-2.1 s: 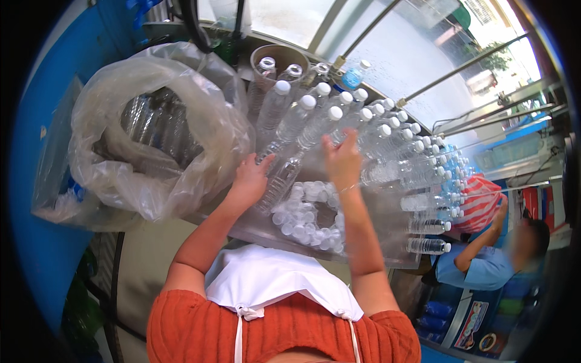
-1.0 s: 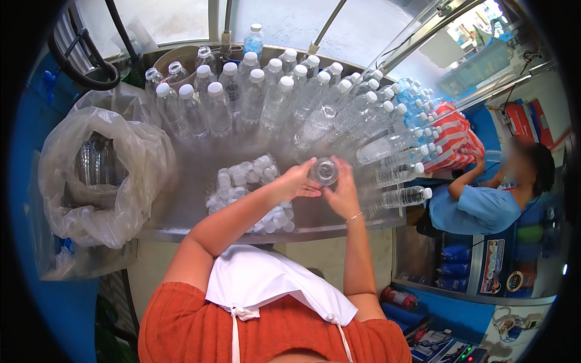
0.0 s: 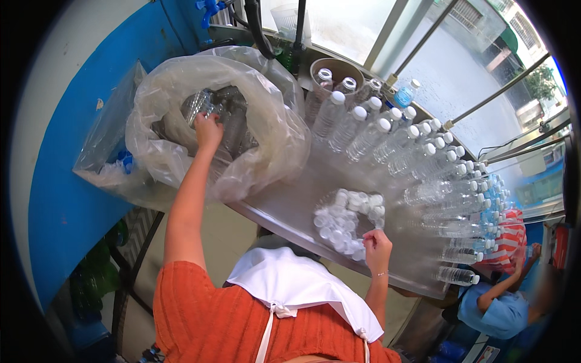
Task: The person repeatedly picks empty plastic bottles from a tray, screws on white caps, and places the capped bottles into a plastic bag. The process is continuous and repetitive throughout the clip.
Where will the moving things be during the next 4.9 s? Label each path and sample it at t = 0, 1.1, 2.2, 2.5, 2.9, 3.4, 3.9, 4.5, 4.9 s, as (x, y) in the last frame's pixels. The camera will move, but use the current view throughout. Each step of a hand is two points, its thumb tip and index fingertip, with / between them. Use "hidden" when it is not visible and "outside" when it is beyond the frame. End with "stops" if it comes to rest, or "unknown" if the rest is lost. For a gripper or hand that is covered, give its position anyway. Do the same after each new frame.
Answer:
clear bag of white caps: (350, 222) (382, 234) (435, 243) stops
clear plastic bottle: hidden hidden hidden hidden hidden hidden (434, 202) (443, 187) (406, 190)
clear plastic bottle: (427, 192) (427, 192) (425, 183) (428, 182) (438, 187) (434, 188) (393, 164) stops
white bottle cap: hidden hidden hidden (430, 197) (467, 195) (441, 176) (409, 157) stops
left hand: (218, 125)/(215, 118) (303, 216)/(314, 198) (411, 200)/(415, 167) (410, 196)/(417, 165) (420, 198)/(429, 172) (417, 201)/(426, 174) (386, 179)/(382, 151) (385, 225)/(387, 212) (378, 209)/(379, 204)
right hand: (369, 240)/(367, 238) (392, 246)/(401, 239) (411, 189)/(410, 183) (426, 196)/(423, 186) (458, 196)/(465, 189) (441, 183)/(452, 174) (430, 198)/(446, 197) (435, 185)/(451, 176) (435, 184)/(431, 182)

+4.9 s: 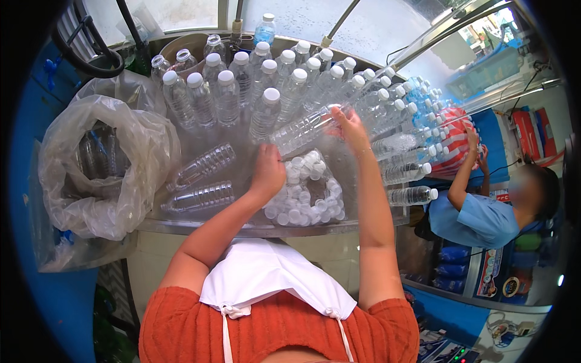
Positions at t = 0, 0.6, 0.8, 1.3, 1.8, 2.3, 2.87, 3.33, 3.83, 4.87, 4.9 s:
clear bag of white caps: (304, 191) (304, 191) (304, 191) (304, 191) (304, 191) (301, 190) (285, 190) (280, 191) (274, 189) (267, 187) (267, 187)
clear plastic bottle: (304, 130) (324, 124) (326, 120) stops
clear plastic bottle: (396, 145) (396, 145) (396, 145) (375, 145) (364, 125) (358, 126) stops
clear plastic bottle: hidden hidden hidden (387, 134) (387, 152) (398, 139) (379, 157) (368, 160) (389, 146) (387, 175) (387, 175)
left hand: (279, 163)/(278, 158) (278, 177)/(280, 177) (291, 176)/(290, 177) (373, 165)/(375, 155) (360, 142)/(352, 116) (293, 182)/(291, 180) (286, 194)/(289, 192) (318, 180)/(319, 181) (291, 188)/(292, 186) (375, 150)/(376, 153) (377, 149)/(378, 152)
right hand: (333, 110)/(331, 110) (323, 116)/(342, 103) (317, 115)/(343, 98) (376, 139)/(404, 130) (386, 146)/(407, 139) (392, 140)/(412, 133) (397, 142)/(389, 138) (385, 148)/(394, 142) (384, 143)/(416, 138) (384, 173)/(407, 165) (384, 174)/(407, 166)

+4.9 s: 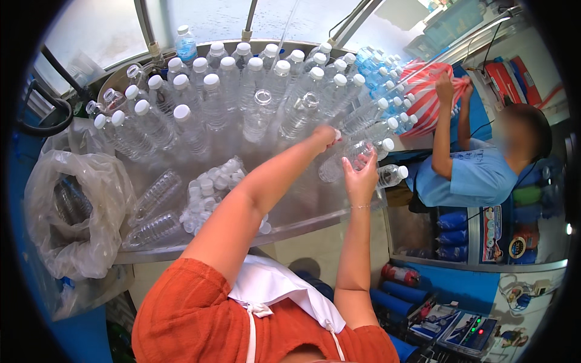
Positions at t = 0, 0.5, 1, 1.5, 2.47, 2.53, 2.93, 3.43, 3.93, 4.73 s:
clear plastic bottle: (299, 116) (299, 116) (307, 107) (341, 123) stops
clear plastic bottle: (345, 162) (341, 141) (340, 135) (345, 147) (309, 131) (308, 132) (297, 156) (288, 159) (281, 198) (271, 187)
white bottle cap: (337, 134) hidden hidden hidden hidden hidden hidden hidden (308, 152) hidden
left hand: (334, 133)/(337, 137) (321, 142)/(308, 132) (310, 125)/(294, 101) (329, 141)/(325, 114) (267, 131)/(245, 107) (267, 132)/(245, 108) (292, 160)/(293, 131) (298, 164)/(292, 125) (291, 207)/(307, 179) (275, 209)/(270, 175)
right hand: (342, 161)/(367, 146) (337, 139)/(361, 125) (337, 132)/(363, 120) (342, 146)/(370, 135) (300, 127)/(332, 110) (301, 129)/(331, 112) (286, 158)/(310, 134) (294, 155)/(303, 139) (343, 147)/(322, 135) (298, 150)/(303, 156)

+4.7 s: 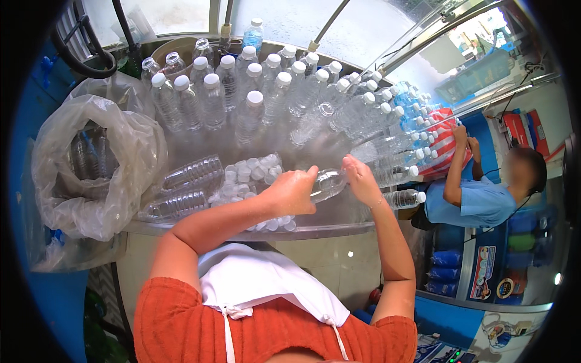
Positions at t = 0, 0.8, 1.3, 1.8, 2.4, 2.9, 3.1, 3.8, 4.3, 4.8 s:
clear plastic bottle: (250, 118) (255, 113) (275, 97) stops
clear plastic bottle: (325, 185) (359, 136) (307, 172) (331, 195) (367, 212) (386, 201) stops
clear plastic bottle: (192, 172) (192, 172) (192, 172) (192, 172) (192, 172) (192, 172) (192, 172) (181, 173) (260, 119) (256, 110)
clear plastic bottle: (175, 205) (175, 205) (175, 205) (175, 205) (175, 205) (175, 205) (175, 205) (181, 201) (182, 161) (219, 126)
white bottle cap: (255, 97) (261, 94) (284, 78) (284, 78) (284, 78) (284, 78) (284, 78) hidden hidden hidden
white bottle cap: hidden (359, 107) hidden hidden hidden (405, 197) (408, 199) stops
left hand: (313, 207)/(314, 176) (263, 134)/(242, 109) (297, 208)/(303, 178) (314, 224)/(314, 191) (352, 234)/(358, 204) (378, 218)/(379, 190) (354, 215)/(361, 192) (162, 218)/(163, 191) (188, 152)/(180, 151) (205, 137)/(193, 123)
right hand: (344, 159)/(345, 166) (345, 106)/(360, 94) (338, 143)/(324, 137) (359, 164)/(356, 176) (391, 196)/(391, 200) (401, 203)/(414, 189) (383, 205)/(390, 194) (216, 174)/(203, 151) (248, 141)/(271, 121) (221, 143)/(237, 121)

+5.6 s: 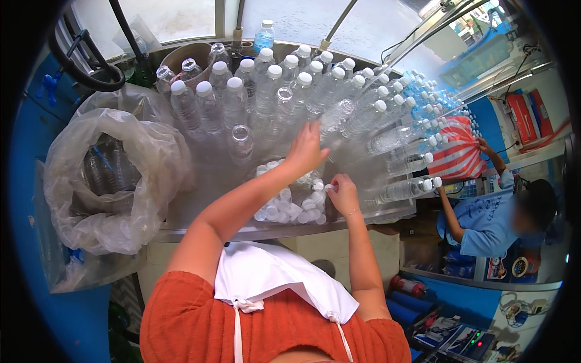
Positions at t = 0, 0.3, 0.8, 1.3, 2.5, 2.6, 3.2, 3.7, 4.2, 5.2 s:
clear plastic bottle: (334, 118) (338, 116) (338, 110) (318, 108) (323, 129) (309, 144) (191, 139) stops
clear plastic bottle: (282, 111) (282, 111) (282, 111) (282, 111) (282, 111) (282, 111) (332, 124) (333, 118) (345, 130) (332, 120)
clear plastic bottle: (241, 144) (241, 144) (241, 144) (241, 144) (241, 144) (241, 144) (241, 144) (241, 144) (243, 143) (280, 148)
white bottle cap: hidden hidden (323, 178) (326, 124) (322, 130) (322, 131) (183, 127) stops
left hand: (325, 151)/(318, 125) (337, 134)/(324, 103) (331, 135)/(321, 105) (316, 132)/(302, 106) (317, 148)/(308, 118) (308, 163)/(296, 132) (211, 147)/(186, 137) (235, 182)/(213, 154) (251, 159)/(228, 136) (282, 170)/(266, 143)
right hand: (331, 187)/(333, 182) (336, 169)/(332, 160) (322, 181)/(310, 170) (324, 122)/(319, 114) (333, 117)/(338, 99) (316, 113)/(325, 93) (331, 123)/(349, 104) (336, 116)/(352, 98) (346, 124)/(329, 124) (387, 136)/(406, 139)

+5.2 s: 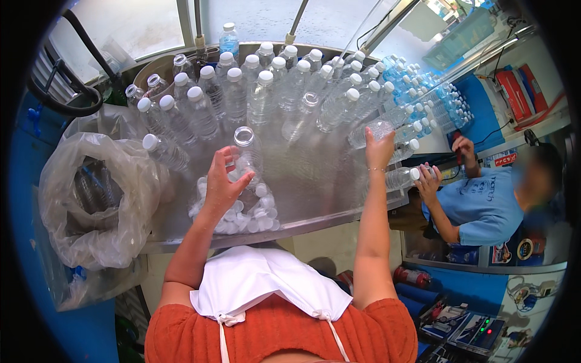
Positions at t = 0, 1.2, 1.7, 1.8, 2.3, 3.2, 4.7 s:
clear bag of white caps: (236, 204) (236, 204) (236, 204) (236, 204) (220, 202) stops
clear plastic bottle: (372, 132) (358, 141) (286, 135) (265, 125) (258, 120) stops
clear plastic bottle: (244, 152) (384, 127) (378, 127) (372, 129) (360, 141) (371, 131) (373, 129)
left hand: (252, 173)/(234, 148) (339, 159)/(342, 131) (284, 153)/(270, 128) (269, 144)/(252, 121) (219, 187)/(217, 181) (276, 181)/(271, 176) (305, 128)/(289, 106)
right hand: (367, 126)/(389, 127) (374, 120)/(390, 115) (374, 122)/(394, 113) (373, 121)/(391, 112) (376, 119)/(377, 120) (368, 126)/(388, 117) (321, 121)/(321, 103)

